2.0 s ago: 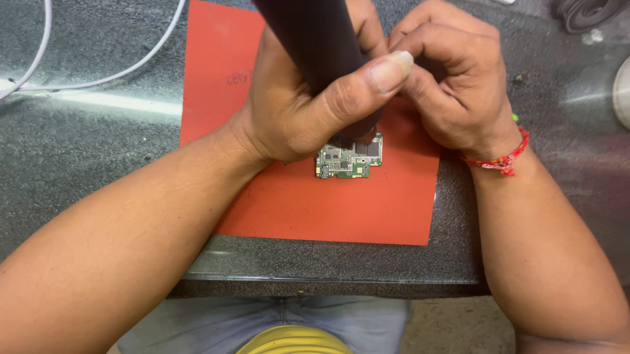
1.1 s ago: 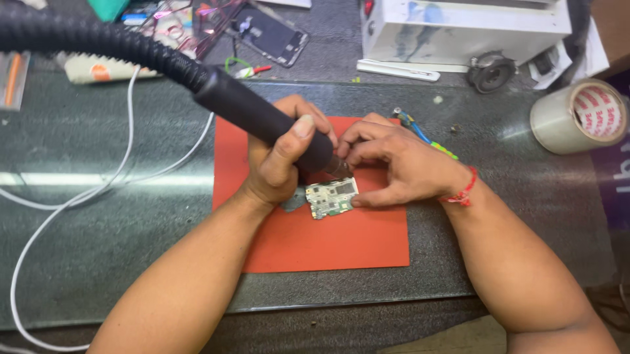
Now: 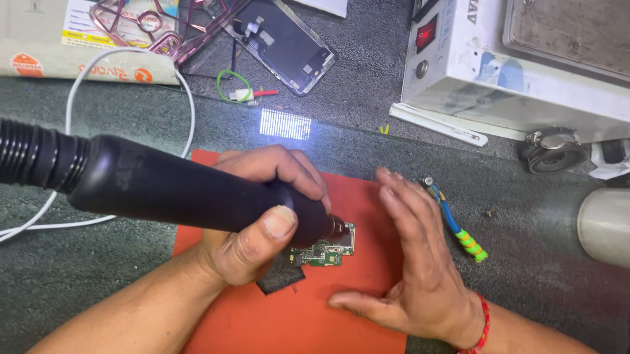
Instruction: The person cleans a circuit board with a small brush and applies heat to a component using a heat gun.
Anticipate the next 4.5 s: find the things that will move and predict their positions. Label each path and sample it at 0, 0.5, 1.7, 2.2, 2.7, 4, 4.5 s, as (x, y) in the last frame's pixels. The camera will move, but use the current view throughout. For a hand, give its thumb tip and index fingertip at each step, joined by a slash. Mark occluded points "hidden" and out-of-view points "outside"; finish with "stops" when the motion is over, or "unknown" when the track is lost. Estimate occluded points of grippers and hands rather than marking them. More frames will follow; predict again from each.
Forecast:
black heat gun with ribbed hose: (202, 195) (185, 228) (192, 213) (214, 228) (204, 230) (215, 219) (214, 224)
small green circuit board: (325, 246) (325, 246) (309, 238) (324, 234) (320, 238) (323, 226) (324, 230)
left hand: (288, 218)/(309, 197) (289, 268)/(298, 229) (285, 224)/(291, 201) (296, 257)/(308, 221) (305, 247)/(304, 214) (304, 239)/(304, 209) (304, 247)/(307, 216)
right hand: (331, 298)/(383, 190) (342, 260)/(342, 219) (345, 251)/(345, 210) stops

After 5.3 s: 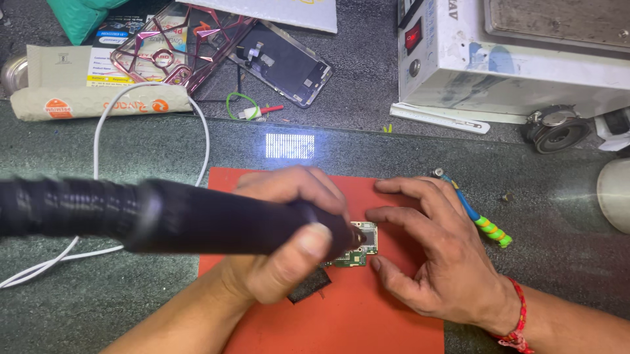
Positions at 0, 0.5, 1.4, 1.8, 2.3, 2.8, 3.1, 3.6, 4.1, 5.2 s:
black heat gun with ribbed hose: (241, 224) (257, 237) (255, 240) (270, 248) (263, 238) (268, 247) (268, 246) (260, 235) (263, 234) (273, 247)
small green circuit board: (352, 246) (356, 256) (359, 243) (367, 237) (367, 236) (368, 237) (368, 237) (360, 247) (361, 248) (371, 237)
left hand: (325, 228)/(328, 212) (343, 249)/(341, 220) (353, 253)/(342, 227) (359, 256)/(348, 227) (348, 244)/(342, 225) (361, 253)/(351, 228) (356, 263)/(353, 228) (360, 246)/(349, 218) (362, 242)/(348, 215) (371, 261)/(359, 228)

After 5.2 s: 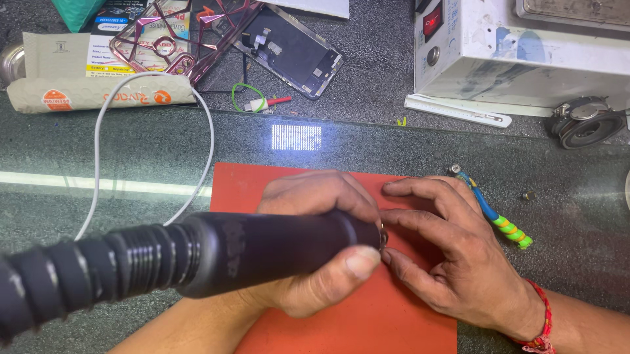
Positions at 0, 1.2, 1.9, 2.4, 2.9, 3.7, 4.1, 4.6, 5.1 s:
black heat gun with ribbed hose: (281, 246) (280, 256) (278, 264) (272, 270) (275, 269) (264, 258) (269, 250) (274, 248) (276, 249)
left hand: (383, 263)/(370, 227) (371, 274)/(358, 239) (370, 263)/(355, 227) (373, 287)/(359, 241) (370, 262)/(353, 225) (364, 260)/(351, 224) (372, 259)/(353, 224) (371, 260)/(358, 222) (379, 258)/(361, 221)

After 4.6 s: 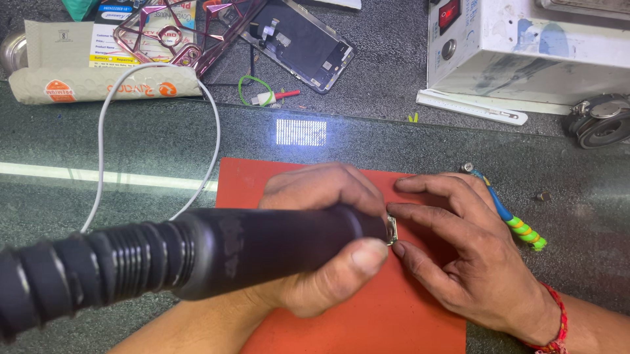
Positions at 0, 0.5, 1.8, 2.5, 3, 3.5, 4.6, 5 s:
black heat gun with ribbed hose: (282, 244) (285, 245) (283, 274) (291, 280) (286, 270) (266, 264) (274, 251) (286, 260)
left hand: (384, 257)/(369, 218) (393, 255)/(373, 217) (382, 282)/(358, 233) (399, 290)/(371, 235) (391, 288)/(370, 235) (378, 275)/(369, 223) (379, 244)/(363, 209) (385, 263)/(364, 223)

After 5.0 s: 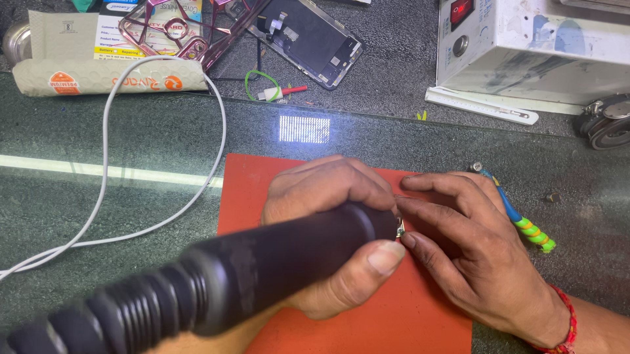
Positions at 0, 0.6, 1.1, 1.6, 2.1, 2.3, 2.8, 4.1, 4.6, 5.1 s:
black heat gun with ribbed hose: (295, 258) (296, 263) (282, 246) (295, 255) (288, 251) (270, 242) (264, 244) (279, 254) (276, 261) (283, 241)
small green circuit board: (399, 228) (399, 227) (398, 226) (401, 228) (400, 229) (393, 232) (387, 236) (400, 227) stops
left hand: (397, 262)/(373, 222) (395, 275)/(377, 229) (389, 241)/(374, 216) (390, 260)/(376, 219) (398, 250)/(380, 220) (381, 239)/(368, 205) (381, 237)/(368, 209) (393, 274)/(380, 228) (391, 272)/(381, 227) (383, 235)/(370, 206)

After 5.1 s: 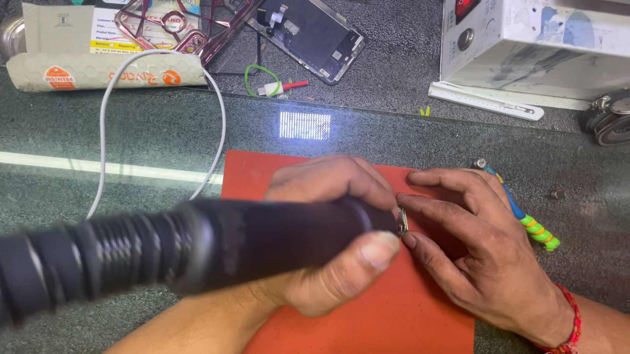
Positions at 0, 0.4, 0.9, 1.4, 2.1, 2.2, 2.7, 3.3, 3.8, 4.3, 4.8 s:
black heat gun with ribbed hose: (285, 238) (285, 252) (294, 254) (297, 263) (301, 260) (286, 262) (279, 270) (289, 269) (287, 268) (295, 273) (285, 266)
left hand: (388, 234)/(375, 203) (394, 253)/(377, 212) (398, 252)/(380, 208) (401, 276)/(383, 230) (403, 271)/(384, 225) (401, 267)/(381, 225) (389, 266)/(377, 214) (406, 268)/(380, 216) (401, 261)/(377, 217) (403, 295)/(384, 236) (402, 266)/(378, 217)

